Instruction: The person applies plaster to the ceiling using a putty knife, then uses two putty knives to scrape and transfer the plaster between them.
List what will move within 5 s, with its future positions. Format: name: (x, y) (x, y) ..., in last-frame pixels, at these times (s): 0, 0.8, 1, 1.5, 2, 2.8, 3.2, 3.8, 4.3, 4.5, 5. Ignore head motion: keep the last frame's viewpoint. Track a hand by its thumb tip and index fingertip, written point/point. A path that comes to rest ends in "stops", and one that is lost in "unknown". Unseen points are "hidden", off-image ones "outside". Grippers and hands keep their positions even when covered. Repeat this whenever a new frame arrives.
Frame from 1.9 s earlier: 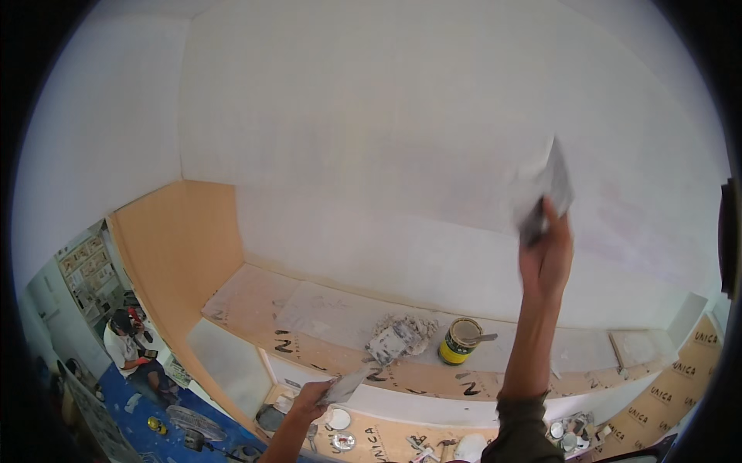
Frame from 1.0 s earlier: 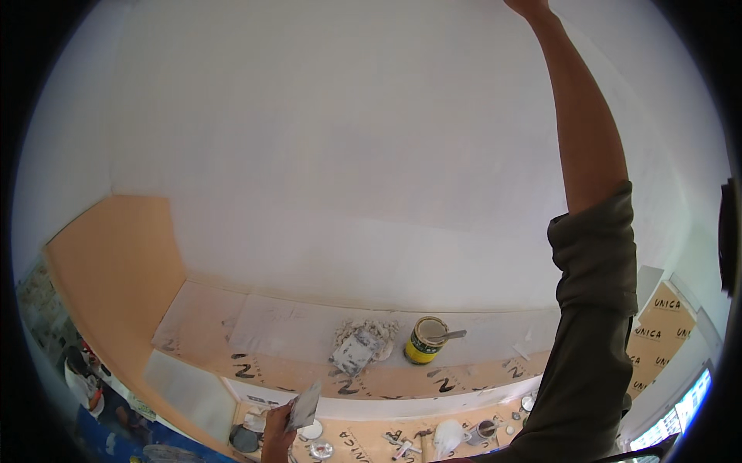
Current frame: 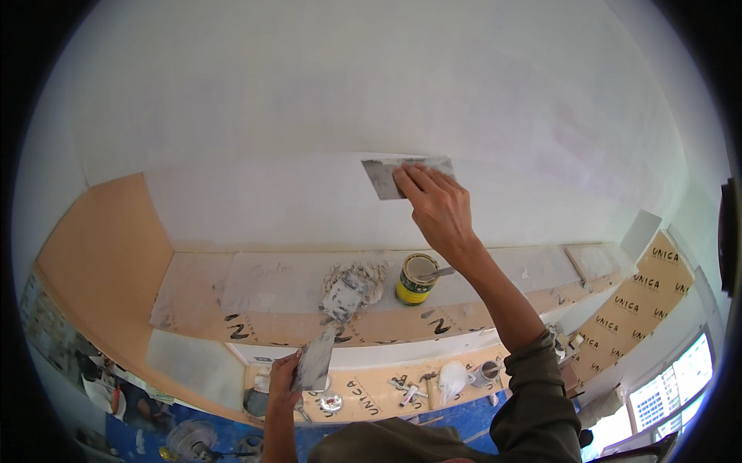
wide metal putty knife: (408, 177) outside outside (456, 159) outside outside (499, 6) (506, 40) outside outside (434, 169)
wide metal putty knife: (314, 360) (320, 349) (323, 349) (326, 358) (319, 362) (307, 368) (309, 368) (319, 373) (321, 356) (323, 348) (330, 366)
left hand: (299, 352)/(310, 355) (308, 352)/(315, 345) (315, 356)/(315, 345) (307, 349)/(317, 354) (305, 362)/(307, 350) (284, 361)/(293, 355) (291, 364)/(297, 359) (295, 357)/(307, 362) (299, 357)/(308, 357) (302, 352)/(310, 354) (304, 357)/(315, 361)
right hand: (426, 191)/(402, 171) outside outside (465, 174)/(453, 148) outside outside (530, 31)/(508, 9) (536, 77)/(520, 46) outside outside (460, 189)/(441, 167)

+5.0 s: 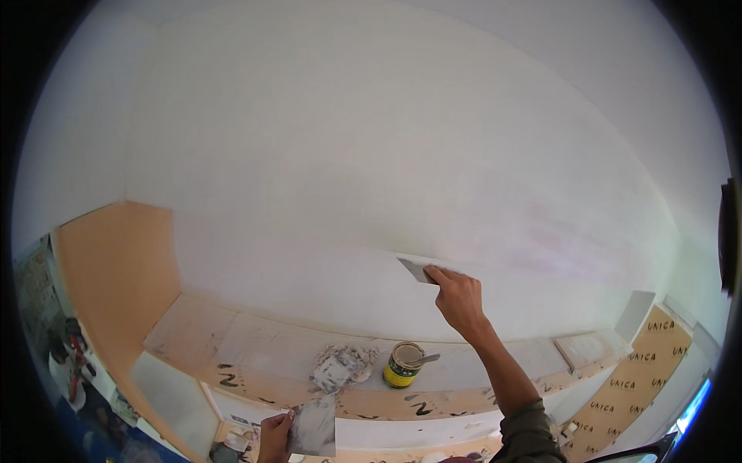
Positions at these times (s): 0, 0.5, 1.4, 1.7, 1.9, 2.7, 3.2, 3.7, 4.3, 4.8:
wide metal putty knife: (423, 269) outside (359, 51) (360, 45) (330, 218) (545, 76) (524, 139) (493, 208) (501, 186) (509, 151)
wide metal putty knife: (312, 426) (288, 433) (280, 435) (281, 430) (279, 430) (300, 428) (303, 427) (315, 415) (336, 429) (333, 431)
left hand: (289, 413)/(298, 419) (263, 423)/(272, 427) (253, 423)/(262, 428) (255, 417)/(263, 422) (254, 414)/(264, 424) (278, 413)/(286, 414) (280, 412)/(289, 416) (296, 397)/(305, 405) (314, 409)/(322, 420) (311, 411)/(320, 421)
right hand: (443, 286)/(429, 267) (381, 5)/outside (385, 70)/(366, 50) (379, 56)/(369, 44) (335, 227)/(329, 211) (548, 77)/(544, 72) (537, 65)/(528, 54) (508, 227)/(498, 200) (512, 201)/(510, 175) (527, 174)/(517, 154)

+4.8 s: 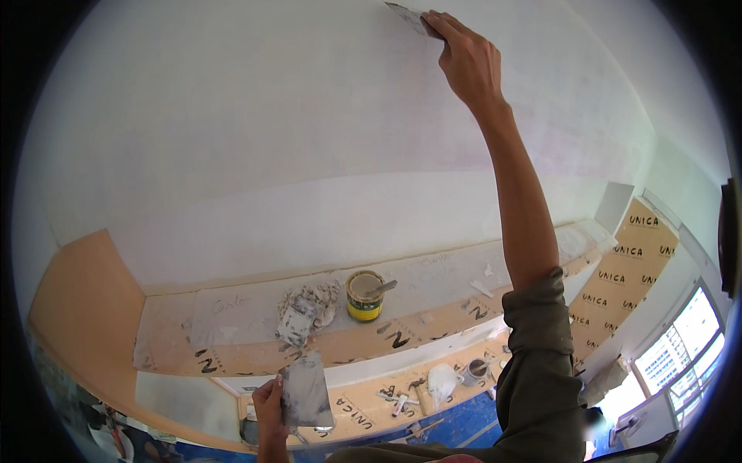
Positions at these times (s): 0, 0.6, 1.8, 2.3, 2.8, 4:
wide metal putty knife: (420, 21) (400, 124) (356, 143) (378, 192) (303, 177) (283, 166)
wide metal putty knife: (306, 392) (309, 398) (285, 411) (289, 413) (266, 415) (270, 412)
left hand: (277, 377)/(290, 385) (284, 383)/(295, 395) (258, 396)/(270, 399) (260, 398)/(272, 401) (239, 403)/(252, 410) (244, 400)/(256, 405)
right hand: (453, 44)/(431, 22) (434, 147)/(411, 124) (379, 159)/(357, 132) (401, 219)/(388, 192) (303, 213)/(317, 183) (297, 181)/(273, 160)

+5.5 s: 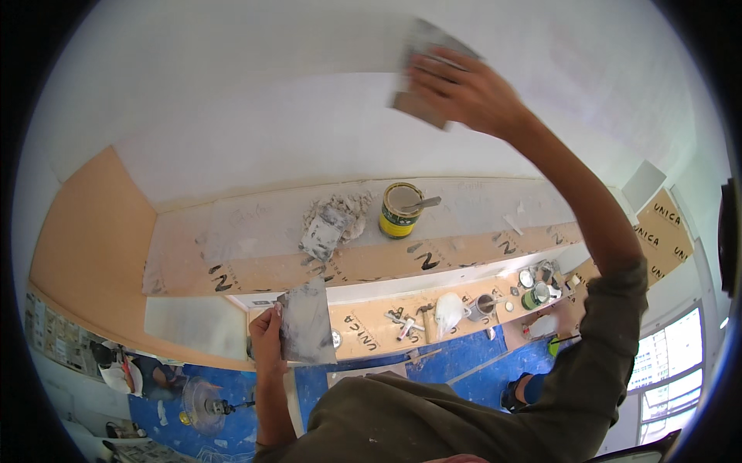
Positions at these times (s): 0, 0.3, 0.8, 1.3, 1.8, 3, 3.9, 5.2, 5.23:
wide metal putty knife: (431, 74) (546, 127) (442, 244) (480, 139) (390, 89) (414, 74) (445, 76) (420, 68) (434, 59)
wide metal putty knife: (306, 323) (313, 321) (332, 321) (348, 320) (324, 327) (306, 325) (309, 334) (301, 335) (300, 335)
left hand: (279, 305)/(290, 312) (287, 300)/(297, 308) (301, 305)/(312, 313) (319, 303)/(329, 316) (295, 313)/(307, 323) (277, 316)/(287, 324) (279, 323)/(290, 333) (270, 325)/(281, 335) (270, 325)/(281, 336)
right hand: (447, 91)/(422, 79) (554, 140)/(536, 119) (454, 238)/(450, 230) (470, 146)/(472, 128) (372, 101)/(370, 83) (401, 96)/(395, 67) (445, 101)/(441, 69) (440, 103)/(421, 66) (451, 94)/(434, 56)

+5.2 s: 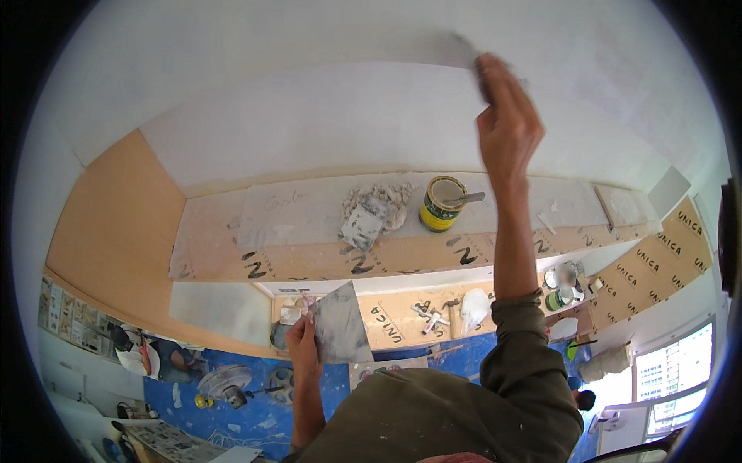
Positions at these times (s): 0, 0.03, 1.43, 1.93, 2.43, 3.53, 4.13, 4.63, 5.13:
wide metal putty knife: (482, 65) (496, 58) (436, 124) (526, 43) (450, 107) (435, 49) (397, 73) outside (429, 46)
wide metal putty knife: (340, 325) (339, 325) (346, 321) (345, 324) (355, 326) (323, 338) (328, 331) stops
left hand: (308, 315)/(319, 325) (307, 315)/(318, 326) (317, 305)/(329, 312) (316, 312)/(327, 318) (326, 312)/(338, 322) (292, 328)/(305, 333) (298, 321)/(310, 330) stops
right hand: (499, 101)/(485, 63) (510, 93)/(497, 55) (453, 144)/(441, 115) (547, 67)/(523, 36) (456, 118)/(439, 87) (444, 75)/(433, 44) (389, 79)/(380, 58) (509, 20)/outside (454, 79)/(434, 45)

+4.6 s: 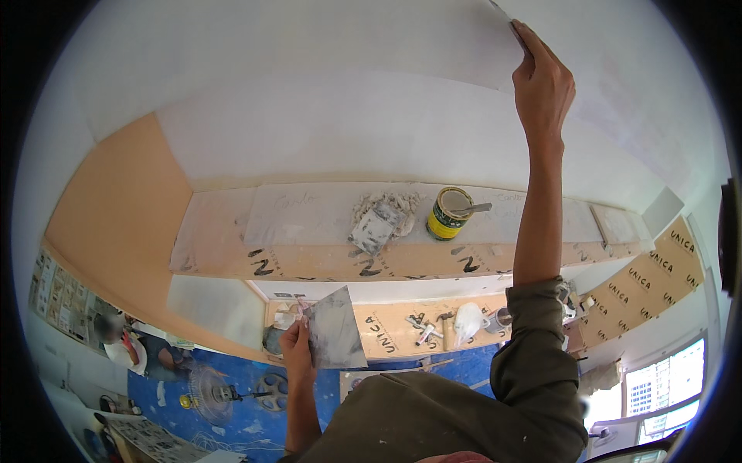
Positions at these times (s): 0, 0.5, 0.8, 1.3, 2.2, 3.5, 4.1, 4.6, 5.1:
wide metal putty knife: (510, 23) (460, 66) (423, 55) (407, 212) (452, 300) (493, 288) (502, 293) (481, 301) (468, 316)
wide metal putty knife: (334, 331) (336, 330) (327, 339) (343, 321) (367, 311) (449, 302) (433, 301) (440, 350) (436, 365)
left hand: (304, 320)/(315, 329) (305, 318)/(316, 327) (296, 326)/(309, 334) (312, 310)/(324, 315) (336, 301)/(349, 300) (424, 302)/(433, 299) (409, 292)/(414, 291) (443, 308)/(447, 313) (440, 323)/(448, 329)
right hand: (530, 50)/(516, 23) (478, 97)/(465, 66) (427, 77)/(426, 50) (418, 202)/(412, 195) (466, 290)/(460, 286) (493, 303)/(488, 293) (511, 280)/(514, 274) (481, 297)/(476, 273) (463, 310)/(457, 290)

